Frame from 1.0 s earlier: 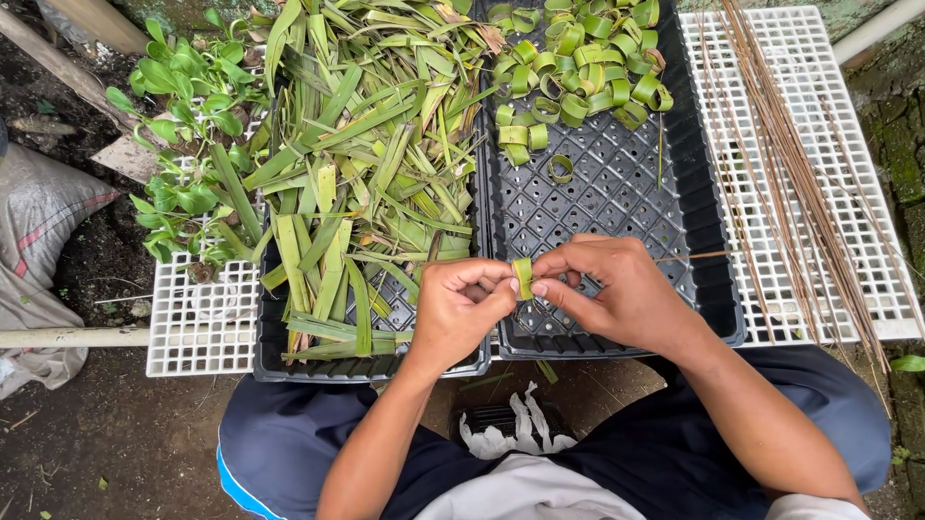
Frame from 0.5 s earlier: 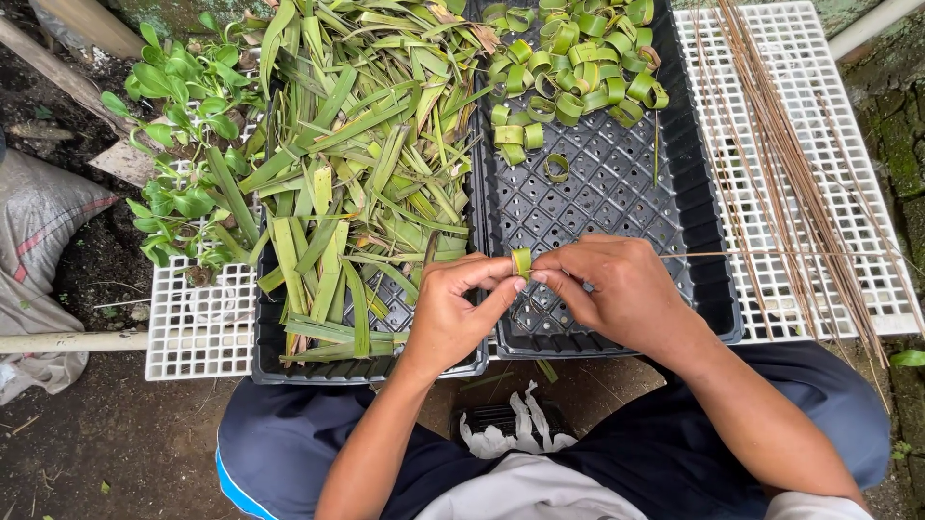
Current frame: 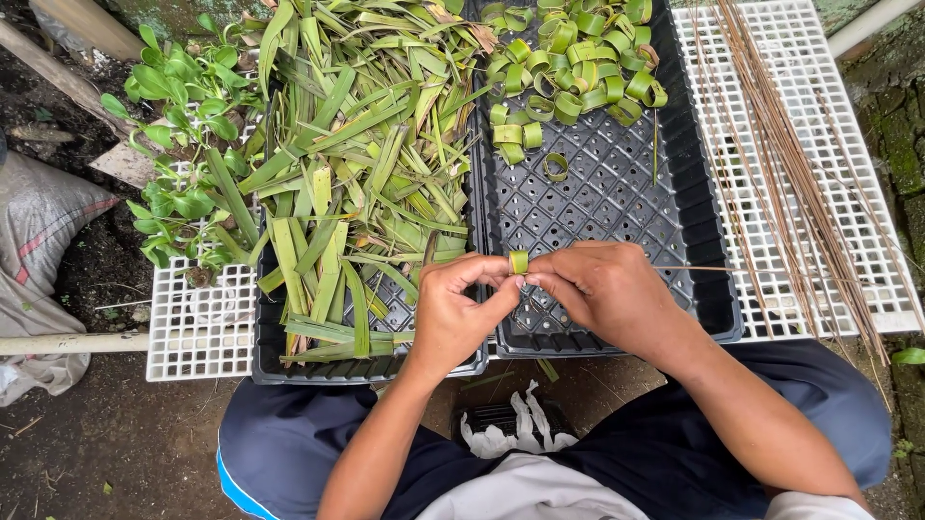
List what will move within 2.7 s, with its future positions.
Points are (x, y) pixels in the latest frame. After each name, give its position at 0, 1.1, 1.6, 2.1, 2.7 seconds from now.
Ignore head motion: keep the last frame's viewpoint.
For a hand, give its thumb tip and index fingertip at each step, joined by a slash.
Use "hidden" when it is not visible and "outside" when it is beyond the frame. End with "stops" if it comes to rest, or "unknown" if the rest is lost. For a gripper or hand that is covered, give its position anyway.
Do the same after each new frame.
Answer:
rolled green leaf ring: (519, 263) (475, 243) (492, 244) (498, 242) (520, 182)
thin brown stick: (668, 267) (703, 284) (643, 258) (592, 244) (596, 269)
left hand: (519, 276)/(521, 272) (472, 255)/(478, 251) (485, 259)/(492, 244) (493, 266)/(501, 248) (373, 281)/(382, 284)
right hand: (532, 269)/(524, 273) (560, 280)/(562, 287) (584, 255)/(595, 262) (606, 251)/(619, 253) (610, 269)/(598, 269)

